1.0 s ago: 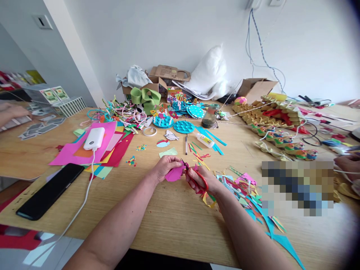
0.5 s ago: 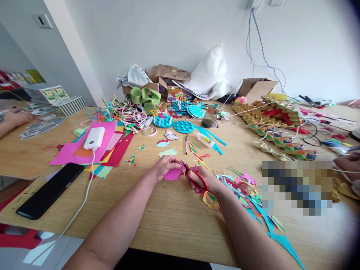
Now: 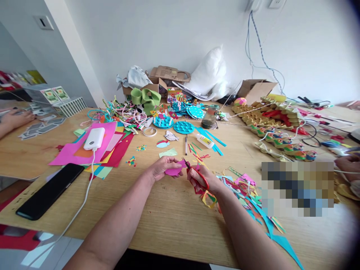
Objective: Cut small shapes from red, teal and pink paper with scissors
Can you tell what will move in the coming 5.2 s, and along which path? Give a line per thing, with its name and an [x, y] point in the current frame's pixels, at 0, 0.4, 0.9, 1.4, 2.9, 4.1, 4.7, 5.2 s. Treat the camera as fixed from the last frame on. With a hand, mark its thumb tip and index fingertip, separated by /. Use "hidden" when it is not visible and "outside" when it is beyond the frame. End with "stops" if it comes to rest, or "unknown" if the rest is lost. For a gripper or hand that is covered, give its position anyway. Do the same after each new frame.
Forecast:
small pink paper piece: [175, 170] [178, 157] [177, 156] [174, 159] [173, 158] stops
left hand: [183, 167]/[182, 166] [178, 158]/[177, 159] [178, 158]/[178, 158] [184, 160]/[182, 160] stops
right hand: [187, 171]/[191, 180] [187, 162]/[187, 174] [184, 165]/[186, 175] [179, 168]/[183, 177] [180, 167]/[182, 177] [180, 169]/[182, 178] [181, 169]/[184, 177] [180, 170]/[186, 178]

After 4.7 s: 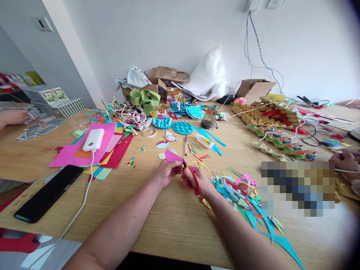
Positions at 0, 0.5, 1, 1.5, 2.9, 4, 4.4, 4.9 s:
right hand: [181, 170]/[184, 178] [180, 171]/[185, 179] [180, 172]/[187, 180] [181, 171]/[186, 179] [182, 173]/[189, 179] [183, 175]/[189, 180] stops

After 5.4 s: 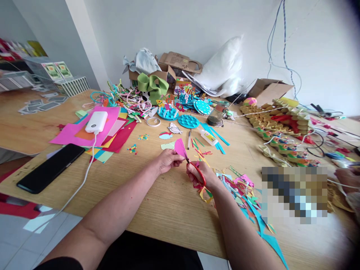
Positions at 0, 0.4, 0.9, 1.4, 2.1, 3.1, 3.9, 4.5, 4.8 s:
red-handled scissors: [190, 164] [190, 163] [190, 162] [191, 160] [192, 159] [194, 159] [194, 158] stops
small pink paper piece: [179, 148] [180, 148] [180, 148] [182, 146] [184, 144] [185, 144] [186, 142] [188, 141] [189, 141]
left hand: [188, 159]/[182, 159] [187, 159]/[182, 159] [186, 159]/[183, 158] [184, 158]/[182, 156] [184, 158]/[183, 155] [181, 151]/[181, 152] stops
right hand: [183, 168]/[189, 174] [184, 168]/[188, 174] [183, 167]/[189, 173] [185, 164]/[190, 172] [187, 161]/[189, 169] [193, 157]/[189, 170] [194, 157]/[188, 169] [197, 157]/[189, 168] [197, 156]/[189, 167]

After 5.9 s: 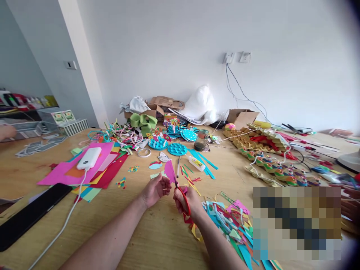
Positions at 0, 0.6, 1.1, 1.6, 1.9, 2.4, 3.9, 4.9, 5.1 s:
red-handled scissors: [177, 187] [174, 191] [174, 190] [175, 190] [175, 190] [176, 190] [174, 190] [161, 125] [172, 151]
small pink paper piece: [170, 171] [166, 174] [165, 175] [166, 175] [166, 175] [166, 175] [165, 174] [159, 171] [161, 172]
left hand: [162, 174]/[169, 182] [170, 184]/[169, 185] [171, 184]/[170, 188] [172, 185]/[170, 189] [172, 186]/[171, 188] [172, 185]/[170, 188] [170, 183]/[168, 185] [163, 176]/[161, 181] [165, 177]/[163, 181]
right hand: [171, 190]/[175, 199] [166, 196]/[175, 204] [168, 194]/[173, 202] [168, 194]/[174, 202] [169, 195]/[175, 203] [169, 195]/[173, 204] [168, 196]/[175, 204] [148, 122]/[159, 134] [162, 150]/[171, 162]

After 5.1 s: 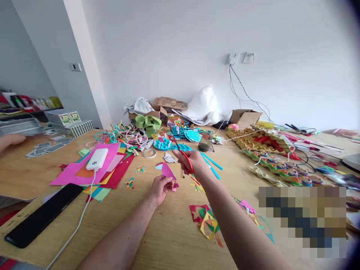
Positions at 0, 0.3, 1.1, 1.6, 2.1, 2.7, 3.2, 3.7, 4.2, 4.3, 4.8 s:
red-handled scissors: [181, 152] [188, 183] [187, 194] stops
small pink paper piece: [169, 173] [170, 174] [174, 176] [177, 178] stops
left hand: [173, 178]/[171, 182] [176, 181]/[174, 182] [180, 184]/[177, 188] [182, 188]/[179, 191] stops
right hand: [171, 151]/[180, 163] [179, 185]/[188, 196] [178, 196]/[187, 208] stops

